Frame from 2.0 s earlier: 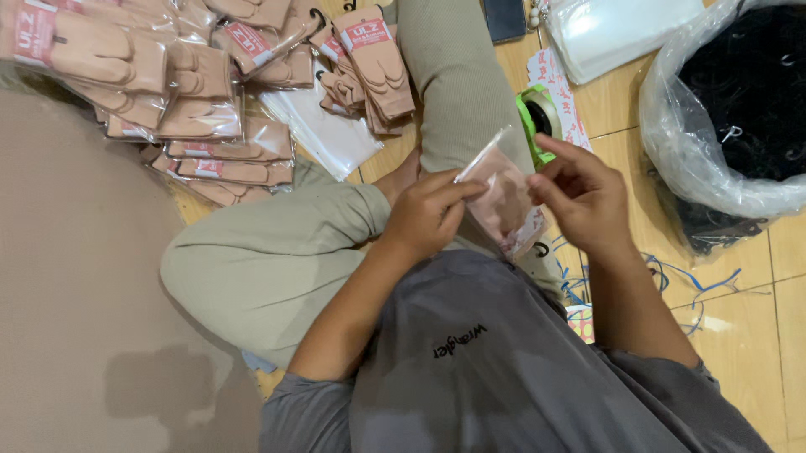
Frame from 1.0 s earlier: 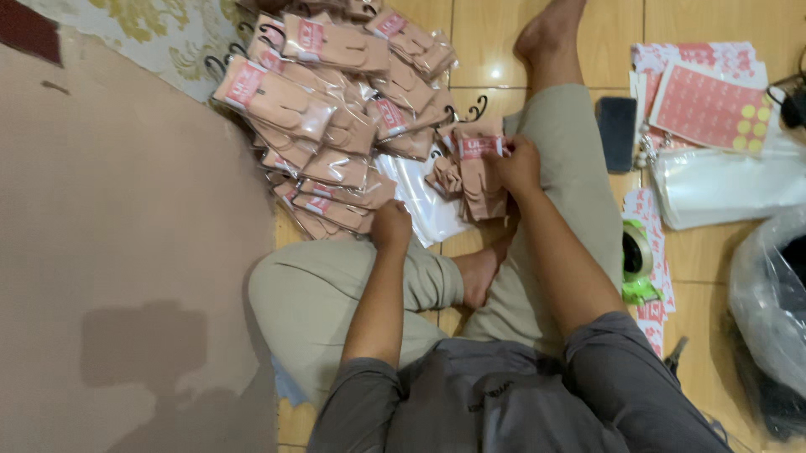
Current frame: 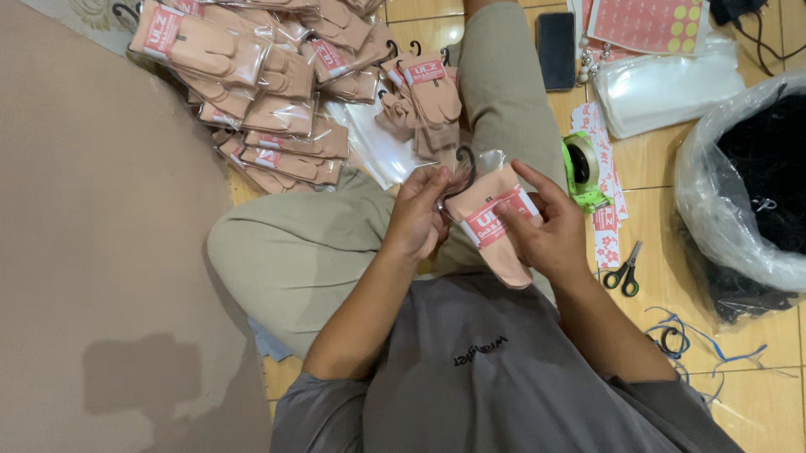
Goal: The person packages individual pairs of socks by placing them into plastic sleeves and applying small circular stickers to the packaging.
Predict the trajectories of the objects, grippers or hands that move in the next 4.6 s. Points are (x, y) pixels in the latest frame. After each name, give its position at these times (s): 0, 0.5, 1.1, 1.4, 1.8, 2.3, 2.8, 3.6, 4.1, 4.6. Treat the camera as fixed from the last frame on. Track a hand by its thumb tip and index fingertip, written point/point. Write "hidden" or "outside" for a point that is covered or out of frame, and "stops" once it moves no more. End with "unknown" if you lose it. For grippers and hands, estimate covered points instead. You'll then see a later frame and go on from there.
beige sock pair with pink label: (494, 220) (485, 210) (485, 222) (507, 221) (484, 196) (483, 186) (523, 246) (566, 213) (539, 211) (538, 211)
clear plastic sleeve: (469, 179) (467, 174) (467, 181) (445, 168) (439, 151) (473, 178) (523, 244) (573, 217) (552, 216) (538, 209)
left hand: (442, 169)/(439, 179) (454, 174)/(451, 176) (486, 198)/(477, 186) (466, 178)/(462, 174) (442, 178)/(451, 164) (430, 175)/(462, 169) (512, 196)/(513, 196) (504, 180)/(503, 151) (437, 162)/(435, 143) (541, 174)/(534, 165)
right hand: (500, 208)/(520, 164) (507, 188)/(499, 185) (494, 218)/(520, 188) (523, 194)/(517, 173) (486, 186)/(499, 144) (478, 117)/(428, 149) (518, 179)/(513, 165) (645, 188)/(623, 203) (646, 215)/(651, 242) (561, 140)/(560, 137)

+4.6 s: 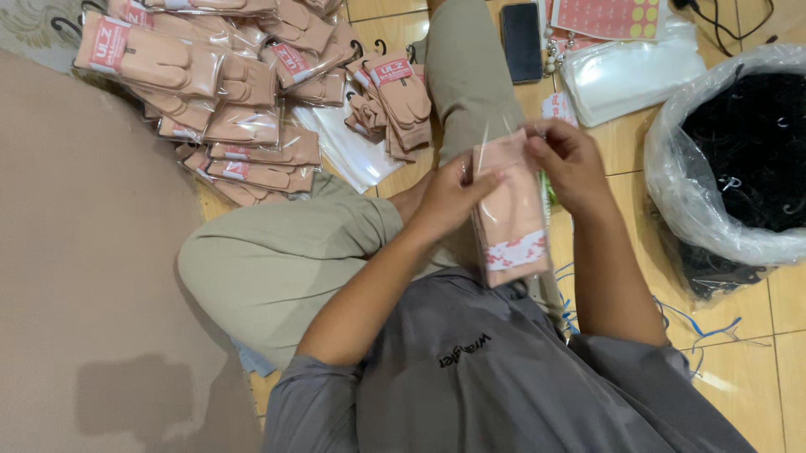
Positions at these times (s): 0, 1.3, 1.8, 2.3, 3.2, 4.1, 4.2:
beige sock pair with pink label: (510, 210) (496, 189) (153, 58) (153, 65) stops
beige sock pair with pink label: (401, 91) (401, 91) (394, 90) (391, 94) (446, 202) (436, 217) (440, 216)
clear plastic sleeve: (510, 208) (496, 189) (153, 58) (153, 65) stops
clear plastic sleeve: hidden hidden hidden (333, 152) (371, 177) (396, 167) (395, 165)
left hand: (510, 173)/(503, 164) (473, 196)/(474, 143) (307, 120)/(287, 98) (309, 150)/(319, 154) (354, 153)/(365, 166) (395, 173)/(393, 177) (418, 182)/(416, 186)
right hand: (528, 138)/(526, 135) (571, 178)/(570, 171) (409, 86)/(413, 74) (386, 80)/(394, 77) (452, 187)/(474, 145) (430, 194)/(446, 155) (429, 194)/(447, 146)

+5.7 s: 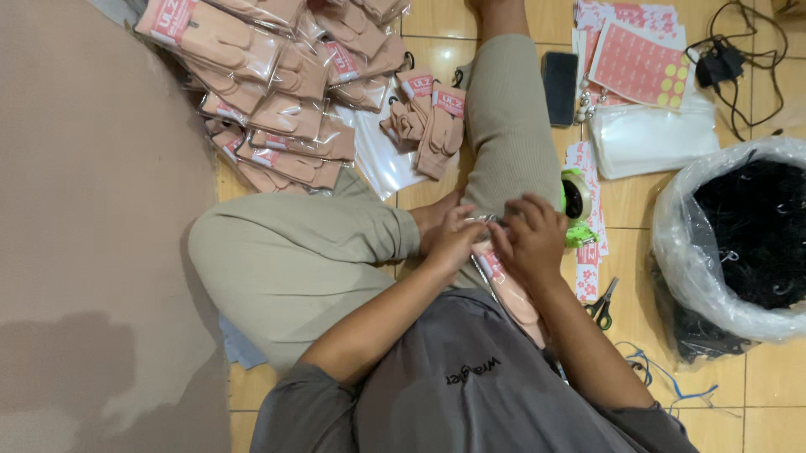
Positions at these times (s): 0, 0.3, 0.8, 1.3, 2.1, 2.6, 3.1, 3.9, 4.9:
beige sock pair with pink label: (508, 283) (508, 278) (529, 245) (558, 237) (526, 227) (277, 51) stops
beige sock pair with pink label: (442, 126) (442, 126) (442, 126) (442, 126) (442, 126) (442, 126) (434, 106) (490, 237) (463, 241)
clear plastic sleeve: (508, 283) (508, 278) (529, 245) (559, 235) (524, 224) (277, 51) stops
clear plastic sleeve: hidden hidden hidden hidden hidden hidden hidden (381, 176) (438, 183)
left hand: (483, 225)/(472, 208) (479, 207)/(478, 207) (544, 241)/(528, 204) (515, 214)/(535, 220) (497, 208)/(499, 178) (381, 123)/(295, 81) (381, 144)/(358, 121) (364, 147)/(377, 162) (451, 195)/(457, 188)
right hand: (491, 224)/(503, 223) (493, 230)/(506, 214) (600, 217)/(598, 209) (589, 196)/(602, 209) (593, 238)/(593, 235) (455, 129)/(462, 117) (444, 93)/(449, 89) (500, 232)/(513, 217) (483, 218)/(474, 218)

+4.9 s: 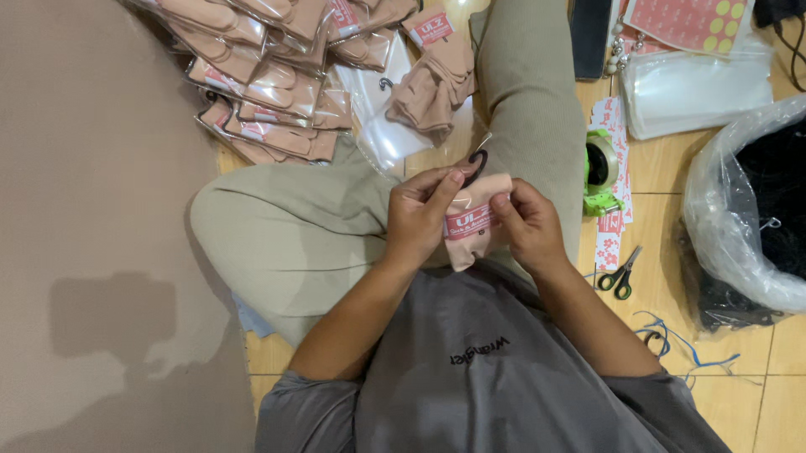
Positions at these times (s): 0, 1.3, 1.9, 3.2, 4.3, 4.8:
beige sock pair with pink label: (474, 221) (490, 192) (527, 258) (493, 190) (568, 241) (552, 217)
clear plastic sleeve: (447, 157) (482, 179) (526, 251) (493, 190) (569, 237) (550, 213)
left hand: (461, 172)/(468, 165) (453, 183)/(474, 207) (528, 213)/(520, 214) (412, 120)/(418, 124) (557, 213)/(562, 197) (536, 191)/(544, 156)
right hand: (497, 195)/(487, 194) (499, 168)/(502, 138) (519, 185)/(520, 167) (544, 202)/(546, 207) (612, 192)/(613, 215) (604, 222)/(606, 223)

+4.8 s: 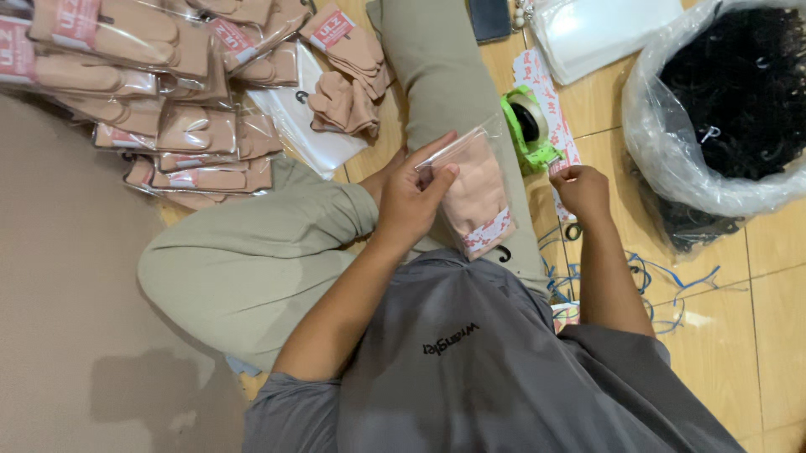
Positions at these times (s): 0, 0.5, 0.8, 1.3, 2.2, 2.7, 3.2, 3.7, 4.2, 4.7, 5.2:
beige sock pair with pink label: (476, 195) (158, 104) (71, 66) stops
beige sock pair with pink label: (349, 48) (349, 48) (340, 45) (346, 61) (395, 233) (421, 221) (429, 207) (415, 225) (423, 212) (442, 193) (405, 183)
clear plastic sleeve: (474, 191) (158, 104) (71, 66) stops
clear plastic sleeve: hidden hidden hidden (304, 126) (348, 154) (339, 155) (356, 139) (367, 143) (376, 164) (402, 174) (400, 181)
left hand: (456, 172)/(453, 137) (209, 157)/(48, 142) (305, 131)/(259, 108) (298, 136)/(275, 117) (284, 139)/(304, 150) (290, 166)/(313, 172) (363, 170)/(358, 163) (403, 179)/(401, 170) (373, 173)/(378, 170) (359, 160)/(400, 154) (385, 149)/(411, 152)
right hand: (552, 178)/(555, 179) (391, 91)/(387, 52) (340, 29)/(338, 0) (352, 30)/(354, 13) (409, 232)/(435, 189) (431, 202)/(462, 154) (436, 179)/(445, 135) (435, 178)/(426, 181) (465, 178)/(449, 152) (428, 106)/(428, 149) (455, 216)/(442, 163)

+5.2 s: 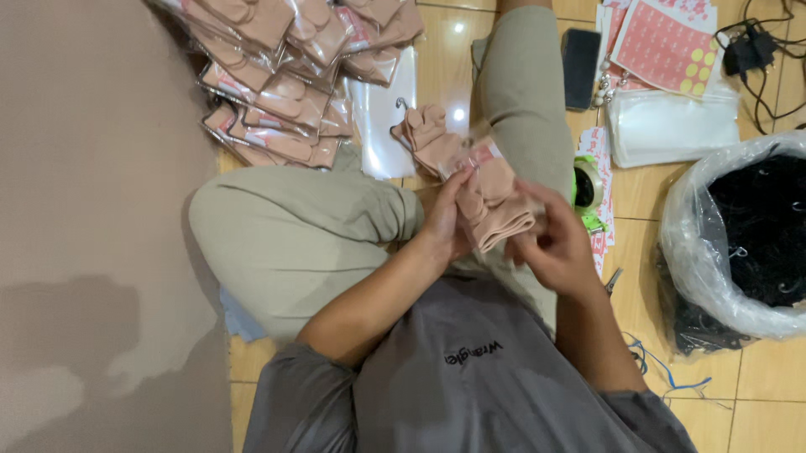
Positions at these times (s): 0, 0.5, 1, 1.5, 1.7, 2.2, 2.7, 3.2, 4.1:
beige sock pair with pink label: (491, 195) (517, 254) (576, 204) (551, 226) (574, 229) (540, 204) (501, 167) (266, 120) (266, 120)
beige sock pair with pink label: (428, 136) (428, 136) (428, 136) (428, 136) (428, 136) (428, 136) (428, 136) (428, 136) (530, 223)
clear plastic sleeve: (489, 191) (517, 254) (587, 215) (552, 224) (575, 225) (538, 201) (501, 167) (266, 120) (266, 120)
clear plastic sleeve: hidden hidden hidden hidden hidden hidden hidden (377, 117) (451, 156)
left hand: (473, 160)/(492, 171) (502, 184)/(492, 164) (546, 232)/(534, 149) (532, 182)/(543, 169) (550, 204)/(546, 222) (501, 184)/(535, 170) (491, 184)/(510, 145) (378, 130)/(354, 119) (430, 119)/(436, 136)
right hand: (524, 238)/(533, 187) (508, 188)/(524, 197) (666, 215)/(635, 231) (593, 172)/(588, 170) (603, 189)/(614, 208) (597, 222)/(599, 223) (518, 181)/(542, 131) (430, 86)/(427, 98) (529, 207)/(551, 200)

